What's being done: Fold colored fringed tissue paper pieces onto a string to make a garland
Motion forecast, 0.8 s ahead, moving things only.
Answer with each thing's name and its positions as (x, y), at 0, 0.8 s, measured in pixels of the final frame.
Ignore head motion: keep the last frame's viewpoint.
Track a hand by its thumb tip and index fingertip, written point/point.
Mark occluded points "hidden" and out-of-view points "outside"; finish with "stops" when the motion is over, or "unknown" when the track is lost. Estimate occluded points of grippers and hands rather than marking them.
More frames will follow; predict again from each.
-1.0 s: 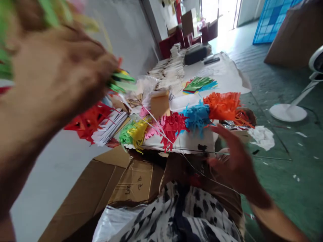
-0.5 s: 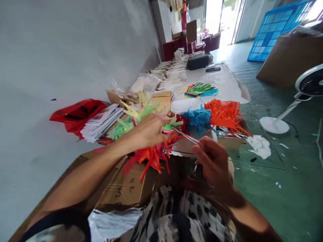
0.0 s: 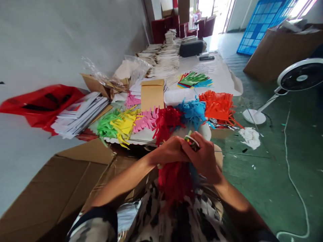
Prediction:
multicolored tissue tassel garland bundle: (178, 171) (170, 165)
left hand: (191, 159)/(188, 158) (169, 169)/(178, 139)
right hand: (181, 141)/(190, 148) (172, 147)/(177, 152)

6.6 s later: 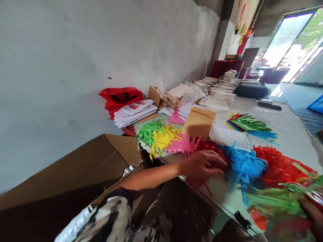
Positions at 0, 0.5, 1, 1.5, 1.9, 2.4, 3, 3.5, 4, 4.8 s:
white packaging envelope with garland picture: (137, 107) (137, 107) (136, 105) (144, 92) (203, 146) (210, 210) (204, 216) (200, 215) (205, 214) (206, 214)
left hand: (226, 177)/(228, 167) (144, 118)/(142, 114) (140, 115)/(137, 114) (136, 101)/(136, 103) (194, 161)/(203, 157) (207, 167)/(203, 159) (202, 180)/(206, 182) (204, 179)/(203, 175) (210, 179)/(214, 175) (212, 178)/(217, 176)

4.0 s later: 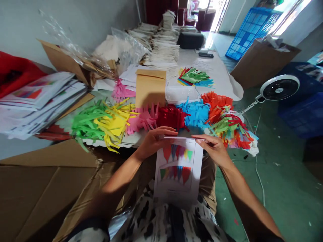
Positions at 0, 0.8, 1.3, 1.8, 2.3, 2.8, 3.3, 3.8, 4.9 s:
white packaging envelope with garland picture: (178, 169) (179, 168) (180, 167) (180, 166) (179, 165) (179, 165) (181, 145) (172, 122) (179, 153)
left hand: (175, 141)/(177, 135) (176, 138)/(180, 134) (179, 139)/(181, 131) (182, 137)/(184, 131) (181, 137)/(180, 138) (179, 138)/(180, 126) (160, 122)/(167, 112) (155, 134)/(150, 124) (159, 128)/(168, 116)
right hand: (197, 141)/(192, 137) (197, 140)/(193, 138) (195, 140)/(192, 134) (192, 139)/(188, 134) (197, 142)/(190, 142) (196, 141)/(190, 137) (213, 124)/(213, 125) (218, 123)/(221, 116) (186, 140)/(199, 119)

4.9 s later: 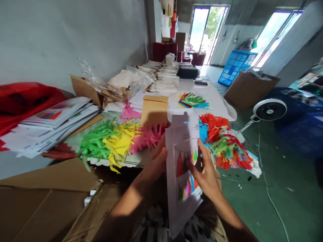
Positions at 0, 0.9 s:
white packaging envelope with garland picture: (183, 171) (164, 132)
left hand: (164, 147)/(172, 136) (148, 127)/(151, 125)

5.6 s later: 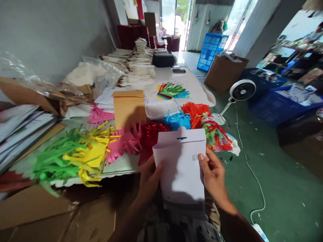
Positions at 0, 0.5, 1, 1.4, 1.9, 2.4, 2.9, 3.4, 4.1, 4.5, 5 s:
white packaging envelope with garland picture: (182, 169) (187, 164) (181, 169) (177, 168) (182, 174) (183, 174) (181, 176) (182, 174) (180, 169) (180, 168) (185, 162)
left hand: (165, 162)/(164, 158) (167, 165)/(162, 150) (159, 164)/(155, 163) (156, 164)/(152, 163) (161, 163)/(157, 165) (164, 161)/(161, 156) (162, 160)/(159, 161) (161, 160)/(163, 160) (172, 163)/(172, 169) (177, 165)/(175, 169) (178, 171)/(175, 162)
right hand: (199, 157)/(198, 146) (204, 159)/(203, 149) (201, 161)/(208, 149) (200, 159)/(204, 150) (204, 158)/(204, 157) (204, 159)/(207, 152) (201, 158)/(201, 155) (202, 161)/(204, 156) (194, 163)/(193, 152) (192, 162)/(193, 156) (197, 163)/(196, 161)

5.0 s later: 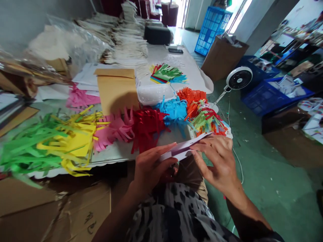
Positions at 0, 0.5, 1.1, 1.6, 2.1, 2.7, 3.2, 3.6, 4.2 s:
white packaging envelope with garland picture: (182, 150) (185, 153) (187, 178) (189, 190) (193, 192) (192, 188) (185, 174) (184, 184) (174, 162)
left hand: (174, 159)/(171, 150) (180, 160)/(180, 152) (184, 192)/(196, 179) (192, 210)/(201, 194) (192, 210)/(205, 199) (189, 205)/(204, 190) (183, 183)/(193, 172) (184, 197)/(195, 186) (155, 150)/(160, 149)
right hand: (194, 151)/(194, 149) (197, 153)/(198, 153) (218, 172)/(208, 164) (217, 184)/(208, 179) (220, 188)/(210, 185) (223, 192)/(209, 173) (229, 168)/(214, 142) (207, 179)/(200, 180) (210, 145)/(201, 126)

